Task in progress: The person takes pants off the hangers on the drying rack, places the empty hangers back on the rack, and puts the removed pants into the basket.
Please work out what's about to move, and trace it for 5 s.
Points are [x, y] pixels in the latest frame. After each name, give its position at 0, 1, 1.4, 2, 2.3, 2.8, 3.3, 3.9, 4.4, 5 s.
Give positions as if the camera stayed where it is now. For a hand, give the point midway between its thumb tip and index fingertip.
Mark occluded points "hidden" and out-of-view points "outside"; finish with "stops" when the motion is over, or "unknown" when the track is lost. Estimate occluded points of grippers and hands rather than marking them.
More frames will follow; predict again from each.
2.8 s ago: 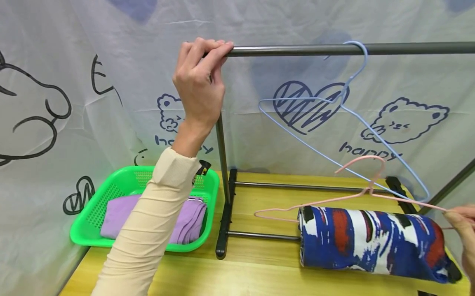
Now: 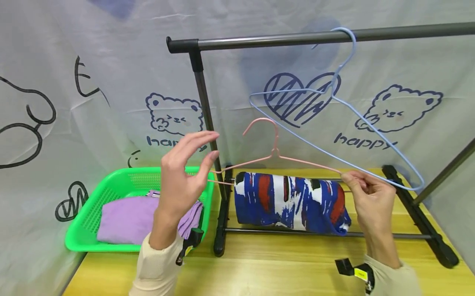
pink wire hanger: [275, 156] [270, 159] [264, 162] [254, 173] [257, 169] [262, 165] [265, 163] [260, 163] [253, 162] [241, 166]
blue, red and white patterned pants: [291, 202] [289, 203] [285, 205] [285, 213] [283, 210] [280, 211] [277, 209] [278, 206] stops
left hand: [218, 143] [242, 189] [252, 189] [253, 199] [253, 198] [252, 196] [249, 194] [250, 191] stops
right hand: [337, 173] [335, 175] [331, 177] [328, 180] [328, 181] [330, 183] [331, 183] [328, 186] [324, 186] [311, 186]

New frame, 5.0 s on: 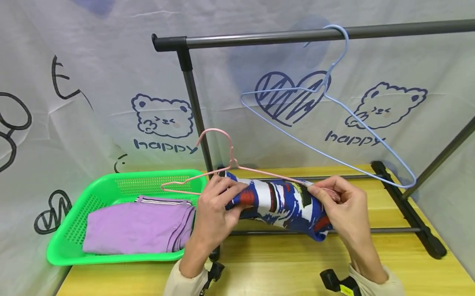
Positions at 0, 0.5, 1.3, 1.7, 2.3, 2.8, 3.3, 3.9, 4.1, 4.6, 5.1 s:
pink wire hanger: [234, 167] [240, 165] [255, 163] [274, 162] [294, 160] [275, 147] [264, 136] [276, 117] [285, 103] [292, 82] [276, 92]
blue, red and white patterned pants: [273, 205] [270, 204] [266, 206] [240, 200] [227, 196] [201, 189] [193, 188] [191, 188] [193, 189] [199, 192] [206, 194]
left hand: [245, 191] [240, 193] [229, 197] [204, 190] [193, 188] [166, 187] [157, 188] [155, 187] [157, 187] [163, 188] [170, 188]
right hand: [305, 185] [307, 184] [322, 184] [340, 186] [354, 187] [338, 182] [328, 184] [340, 180] [346, 178] [351, 162] [335, 162]

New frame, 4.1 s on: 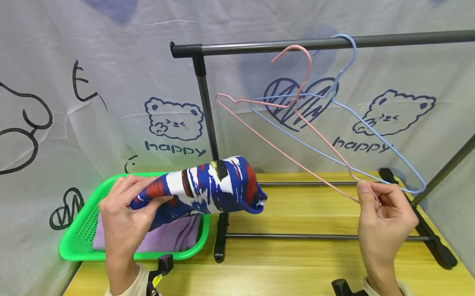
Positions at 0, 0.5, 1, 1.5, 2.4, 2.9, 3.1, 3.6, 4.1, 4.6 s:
pink wire hanger: [293, 108] [301, 88] [284, 97] stops
blue, red and white patterned pants: [202, 189] [207, 192] [215, 195] [228, 197] [235, 205] [237, 210] [241, 211] [245, 215] [242, 215] [240, 216]
left hand: [168, 186] [173, 188] [181, 188] [194, 188] [202, 191] [208, 194] [213, 195] [219, 197] [219, 202] [215, 207]
right hand: [354, 182] [359, 166] [343, 166] [347, 167] [310, 189] [270, 199] [264, 201] [261, 202] stops

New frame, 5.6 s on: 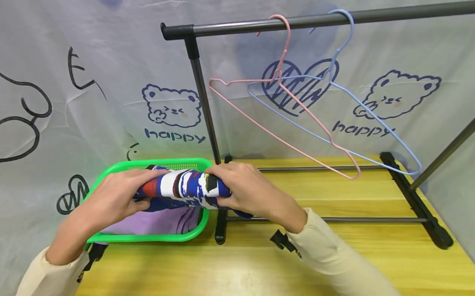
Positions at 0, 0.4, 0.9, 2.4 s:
blue, red and white patterned pants: [184, 189] [152, 182] [143, 177] hidden
left hand: [163, 186] [137, 185] [126, 183] unknown
right hand: [209, 185] [180, 185] [164, 180] unknown

